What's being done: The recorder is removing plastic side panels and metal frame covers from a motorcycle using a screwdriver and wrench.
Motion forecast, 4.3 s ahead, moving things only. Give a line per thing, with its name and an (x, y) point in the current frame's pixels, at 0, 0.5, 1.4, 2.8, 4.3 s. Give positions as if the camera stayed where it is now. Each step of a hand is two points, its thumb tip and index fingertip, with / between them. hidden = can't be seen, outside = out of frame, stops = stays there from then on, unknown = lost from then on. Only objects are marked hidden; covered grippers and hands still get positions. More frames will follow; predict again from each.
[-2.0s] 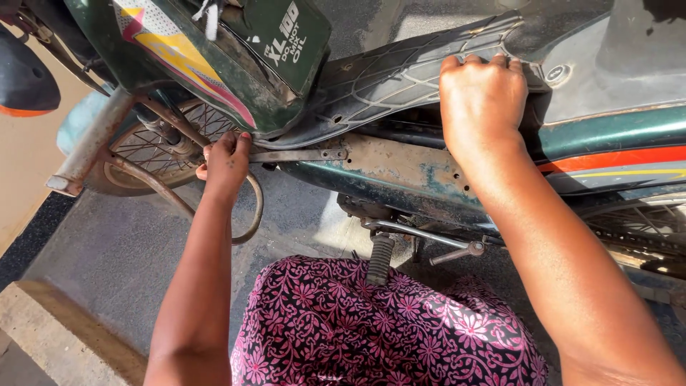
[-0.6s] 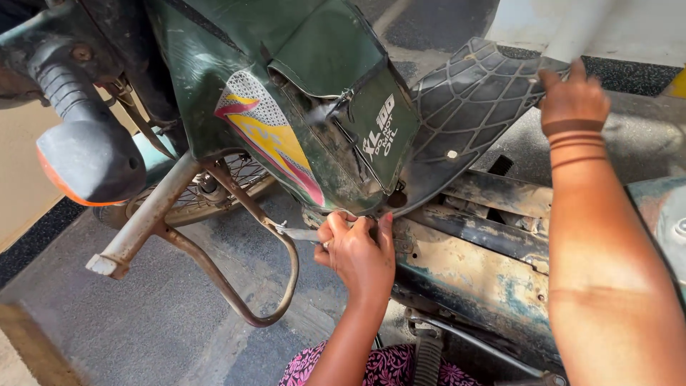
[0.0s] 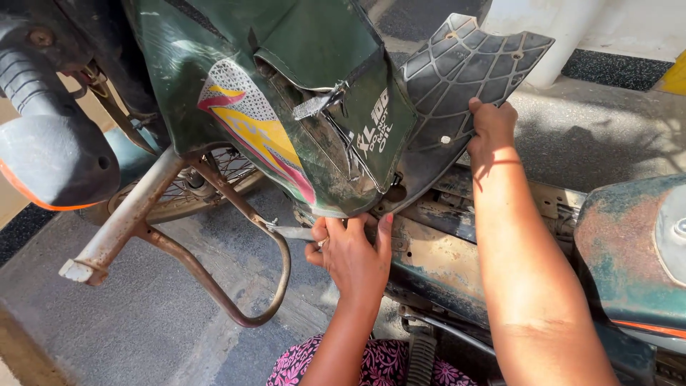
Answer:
black ribbed footboard cover: (456, 96) (441, 116) (506, 147) (562, 66) hidden
left hand: (387, 217)/(368, 227) (405, 238)/(389, 240) (416, 251)/(406, 245) (399, 257)/(387, 236) outside
right hand: (472, 99)/(482, 95) (430, 76)/(425, 59) (444, 80)/(462, 97) outside unknown

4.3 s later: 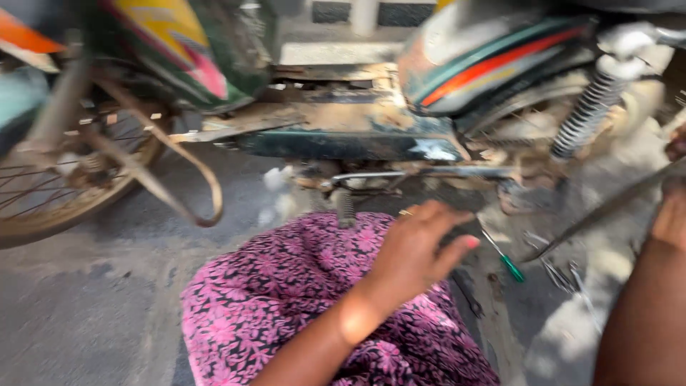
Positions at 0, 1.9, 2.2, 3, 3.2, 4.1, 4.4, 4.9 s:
black ribbed footboard cover: hidden (512, 379) outside hidden hidden hidden hidden hidden

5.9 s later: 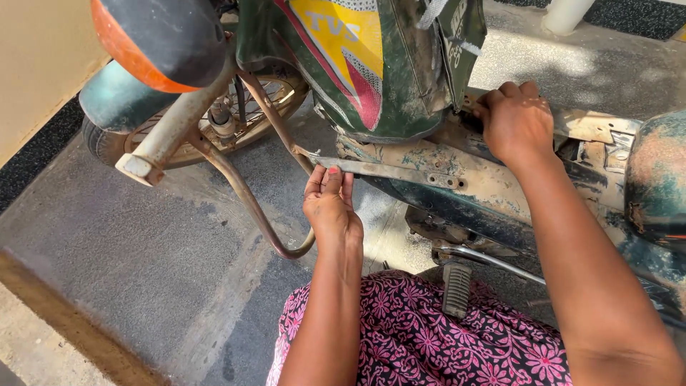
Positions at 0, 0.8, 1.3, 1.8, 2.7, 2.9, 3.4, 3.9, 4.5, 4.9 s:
left hand: (334, 171)/(322, 165) (333, 172)/(324, 167) (341, 164)/(332, 163) (343, 163)/(336, 158) (332, 169)/(322, 167) (332, 168)/(323, 165) (332, 168)/(323, 165) (337, 167)/(329, 166) stops
right hand: (480, 110)/(485, 105) (483, 110)/(484, 106) (478, 90)/(479, 82) (480, 88)/(484, 79) (493, 107)/(484, 94) (523, 96)/(510, 88) (476, 102)/(479, 97) stops

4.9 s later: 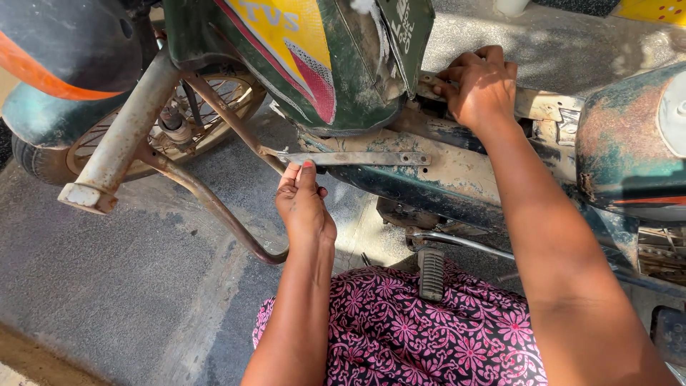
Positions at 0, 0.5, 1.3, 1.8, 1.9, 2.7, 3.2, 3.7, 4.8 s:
left hand: (308, 162)/(304, 159) (309, 162)/(302, 160) (306, 160)/(303, 157) (304, 160)/(301, 157) (304, 160)/(301, 156) (301, 162)/(298, 156) (304, 166)/(297, 161) (293, 163)/(291, 159) (298, 159)/(294, 152)
right hand: (442, 88)/(445, 78) (437, 89)/(443, 77) (423, 158)/(422, 145) (419, 169)/(421, 155) (420, 168)/(422, 153) (448, 151)/(439, 143) (456, 150)/(447, 141) (455, 153)/(448, 145) (522, 196)/(514, 186)

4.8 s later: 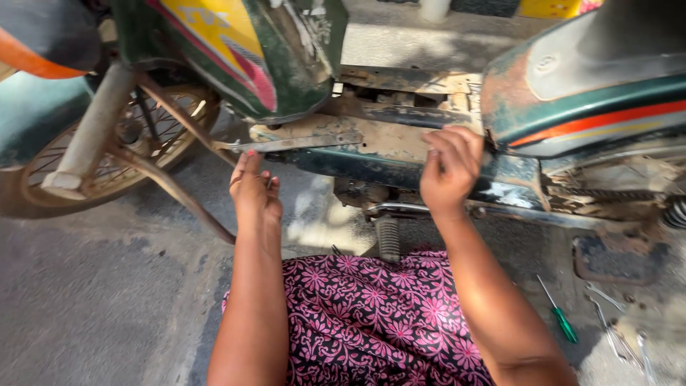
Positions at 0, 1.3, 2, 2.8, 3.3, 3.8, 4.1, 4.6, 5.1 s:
rusty green metal side panel: (402, 159) (406, 169) (404, 171) (408, 184) (411, 181) (422, 180) (424, 178) (440, 179) (446, 175)
left hand: (254, 153)/(251, 150) (299, 172)/(297, 173) (303, 153)/(297, 153) (310, 142)/(299, 153) (313, 140)/(305, 148) (315, 141)/(310, 155) (315, 138)/(307, 152) (322, 137)/(306, 153) (319, 138)/(310, 150)
right hand: (436, 146)/(427, 138) (555, 214)/(553, 213) (533, 244)/(542, 237) (522, 265)/(537, 255) (531, 260)/(545, 250) (549, 262)/(564, 256) (547, 266)/(560, 258) (545, 252)/(559, 240) (536, 239)/(548, 226)

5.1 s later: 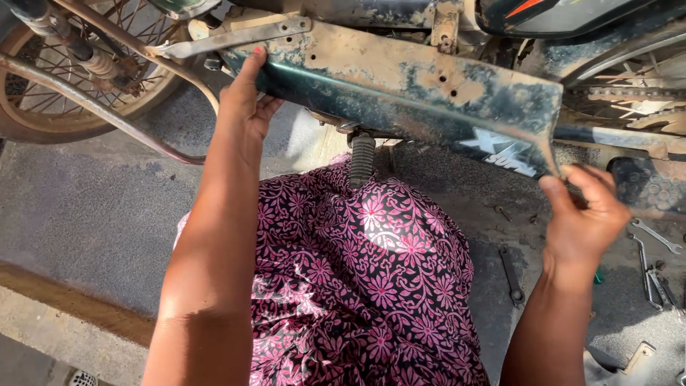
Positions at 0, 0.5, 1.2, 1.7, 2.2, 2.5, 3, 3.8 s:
rusty green metal side panel: (407, 94) (401, 103) (390, 115) (394, 132) (396, 70) (392, 75) (404, 82) (414, 80)
left hand: (257, 50)/(263, 68) (251, 47)/(256, 63) (245, 53)/(254, 68) (246, 62)/(257, 70) (253, 70)/(249, 69) (239, 67)/(245, 68) (243, 68)/(253, 70) (236, 73)/(220, 42)
right hand: (543, 184)/(562, 167) (531, 215)/(557, 201) (532, 242)/(551, 229) (540, 277)/(552, 262) (583, 157)/(595, 147) (590, 168)/(601, 162) (603, 173)/(617, 170) (602, 176)/(617, 168)

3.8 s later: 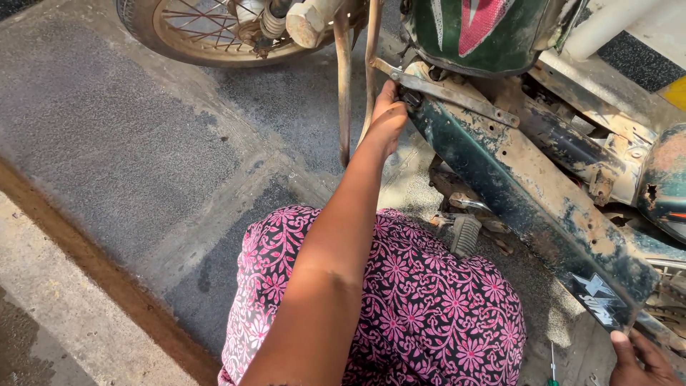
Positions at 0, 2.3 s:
left hand: (403, 108)/(400, 76) (409, 76)/(416, 77)
right hand: (618, 334)/(628, 333) (668, 335)/(670, 334)

